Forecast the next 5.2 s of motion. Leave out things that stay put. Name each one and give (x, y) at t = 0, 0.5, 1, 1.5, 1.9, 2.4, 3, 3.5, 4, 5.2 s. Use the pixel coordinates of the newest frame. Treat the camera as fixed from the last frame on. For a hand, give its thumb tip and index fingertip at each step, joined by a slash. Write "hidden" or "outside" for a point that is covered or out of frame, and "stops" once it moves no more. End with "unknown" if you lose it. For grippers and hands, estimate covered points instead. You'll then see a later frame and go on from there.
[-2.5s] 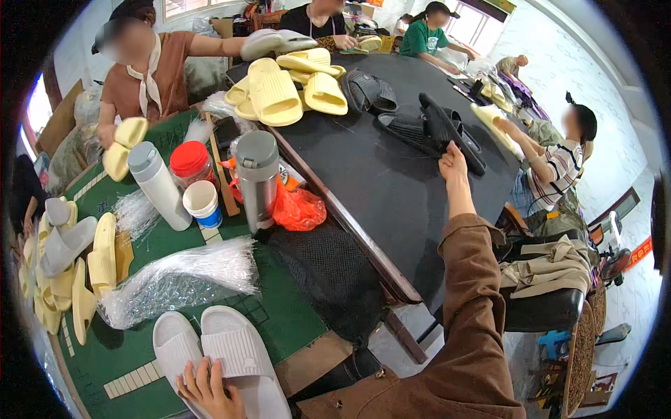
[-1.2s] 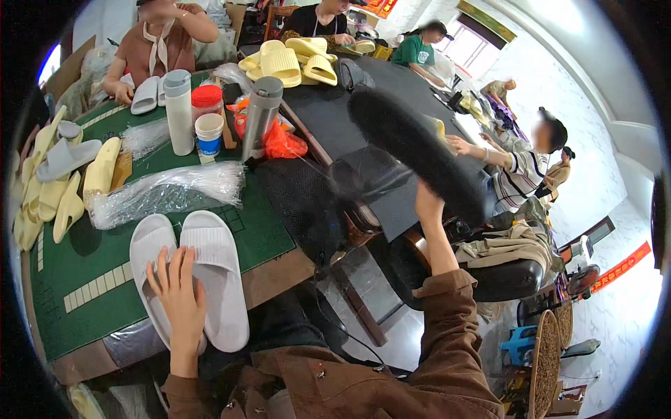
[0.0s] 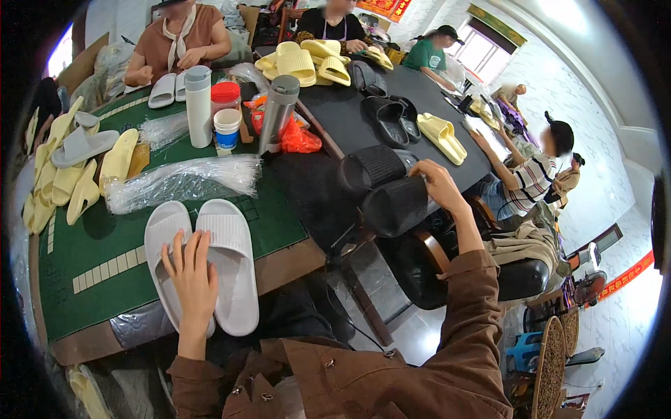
pair of light gray slippers: (203, 262) (203, 262) (203, 262) (203, 265) (160, 282) (61, 308) stops
pair of black slippers: (386, 189) (387, 186) (389, 179) (392, 179) (297, 223) (236, 259) (203, 269) stops
left hand: (206, 266)/(205, 233) (209, 265)/(207, 234) (211, 266)/(209, 232) (230, 285)/(213, 257) (183, 293)/(162, 274) (64, 309)/(54, 299) (203, 254)/(195, 221) (211, 250)/(204, 221) (213, 253)/(204, 225) (221, 286)/(216, 280)
right hand: (426, 180)/(414, 169) (421, 183)/(412, 170) (399, 171)/(414, 175) (403, 170)/(415, 180) (322, 210)/(329, 212) (239, 246)/(261, 250) (267, 257)/(247, 252) (402, 196)/(402, 194) (264, 191)/(238, 186) (210, 254)/(205, 224)

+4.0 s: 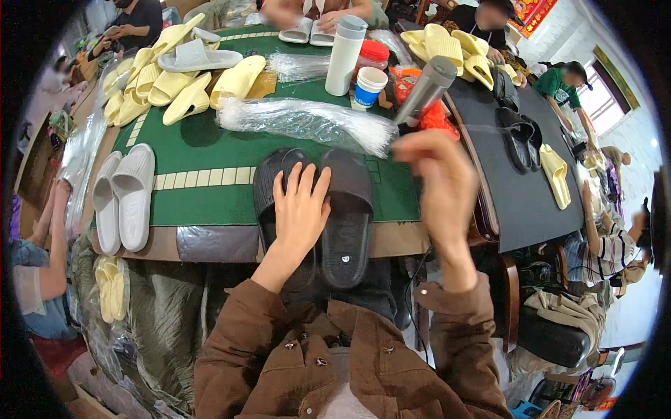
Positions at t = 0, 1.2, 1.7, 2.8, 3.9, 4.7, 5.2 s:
thin clear plastic tie: hidden (327, 209) (314, 226) (316, 219) (326, 199) (286, 156) (291, 154)
left hand: (322, 200)/(326, 170) (328, 237)/(327, 229) (194, 217)/(193, 204) (322, 230)/(294, 186) (331, 214)/(299, 187) (294, 183)/(287, 161) unknown
right hand: (424, 163)/(403, 147) (329, 201)/(335, 169) (333, 251)/(326, 244) (332, 209)/(324, 206) (347, 200)/(346, 193) (306, 153)/(293, 147) (296, 151)/(296, 148)

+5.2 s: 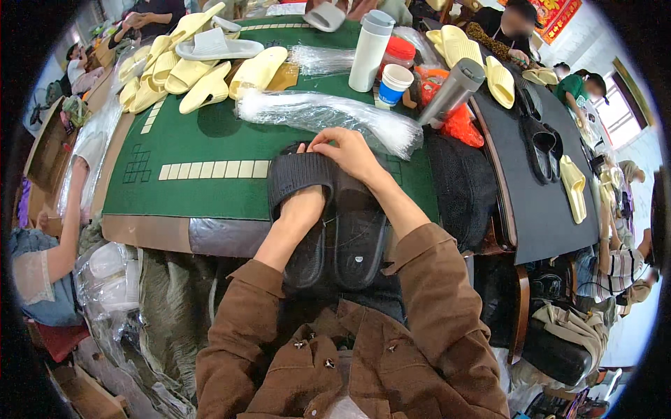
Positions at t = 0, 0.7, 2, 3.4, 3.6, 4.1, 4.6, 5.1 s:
thin clear plastic tie: (310, 150) (329, 146) (326, 141) (327, 141) (327, 143) (326, 140) (329, 145) (411, 152)
right hand: (316, 147)/(316, 144) (331, 138)/(333, 135) (331, 144)/(331, 139) (336, 139)/(333, 137) (335, 141)/(332, 137) (331, 141)/(331, 137) (360, 119)/(357, 121) (503, 138)/(497, 138)

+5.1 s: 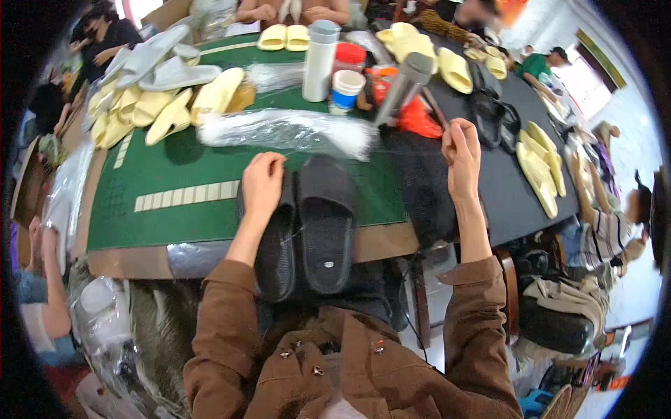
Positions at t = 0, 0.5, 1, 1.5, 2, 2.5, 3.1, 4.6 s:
pair of black slippers: (298, 225) (298, 225) (298, 225) (298, 225) (298, 225) (298, 225) (298, 225) (178, 220)
pair of black slippers: (495, 122) (495, 122) (495, 122) (494, 122) (499, 130) (495, 172) (492, 184) (489, 178)
thin clear plastic tie: (367, 153) (399, 161) hidden hidden hidden hidden hidden hidden
left hand: (279, 159)/(281, 157) (277, 160)/(280, 158) (283, 166)/(285, 165) (282, 171)/(285, 166) (282, 170)/(284, 168) (286, 170)/(287, 167) (284, 169)/(286, 166) (186, 223)/(180, 209)
right hand: (458, 124)/(452, 125) (499, 160)/(502, 159) (505, 130)/(507, 128) (497, 121)/(509, 123) (503, 130)/(509, 131) (509, 181)/(510, 168) (503, 188)/(507, 174) (497, 174)/(504, 165)

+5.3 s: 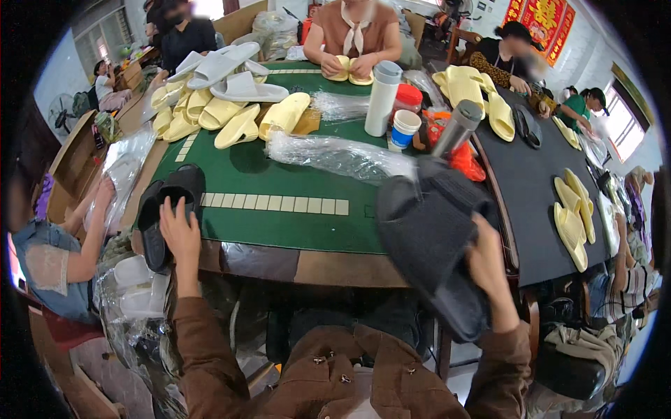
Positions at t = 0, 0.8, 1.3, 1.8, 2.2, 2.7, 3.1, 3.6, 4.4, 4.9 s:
pair of black slippers: (170, 213) (147, 178) stops
pair of black slippers: (438, 241) (344, 235) (344, 235) (357, 254) stops
thin clear plastic tie: hidden hidden hidden hidden hidden (415, 194) (410, 197) (408, 198) (419, 196) (392, 247)
left hand: (188, 215)/(181, 200) (335, 222)/(330, 198) (357, 206)/(354, 187) (357, 223)/(358, 204) (354, 225)/(356, 204) (353, 224)/(357, 203) (366, 230)/(373, 209) (372, 234)/(375, 211) (370, 233)/(374, 211) (378, 254)/(387, 240)
right hand: (464, 240)/(462, 214) (407, 224)/(400, 204) (395, 224)/(388, 200) (418, 155)/(426, 108) (507, 115)/(504, 105) (421, 195)/(421, 190) (414, 196)/(417, 196) (412, 197)/(415, 195) (424, 194)/(426, 193) (409, 256)/(408, 252)

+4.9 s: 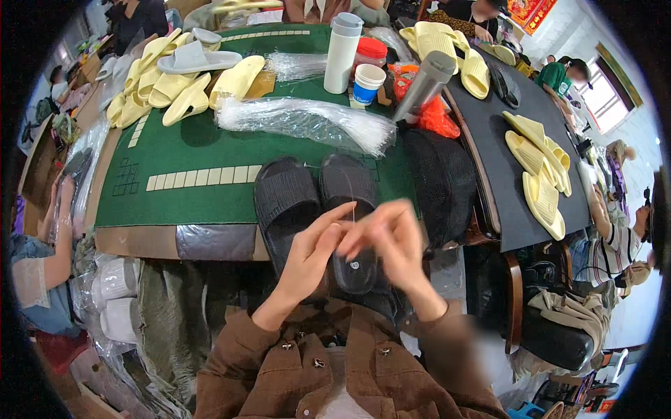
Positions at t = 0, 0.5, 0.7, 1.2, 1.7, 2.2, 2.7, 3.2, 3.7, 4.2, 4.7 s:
thin clear plastic tie: (352, 215) (308, 256) (333, 249) (342, 261) (336, 261) (339, 227) (317, 253) (327, 252) (333, 262) (316, 267) (325, 236)
left hand: (337, 224)/(348, 206) (279, 217)/(290, 200) (313, 261)/(325, 246) (333, 284)/(340, 263) (315, 270)/(328, 267) (306, 252)/(299, 223) (296, 242)/(305, 221) (289, 241)/(289, 215) (304, 235)/(296, 203) (287, 237)/(293, 202) (313, 227)/(297, 206)
right hand: (373, 225)/(372, 220) (354, 306)/(351, 304) (359, 262)/(359, 258) (353, 253)/(350, 251) (347, 251)/(344, 249) (365, 234)/(365, 227) (322, 286)/(316, 248) (373, 305)/(373, 302) (354, 266)/(351, 257) (348, 259)/(348, 253) (348, 229)/(343, 217)

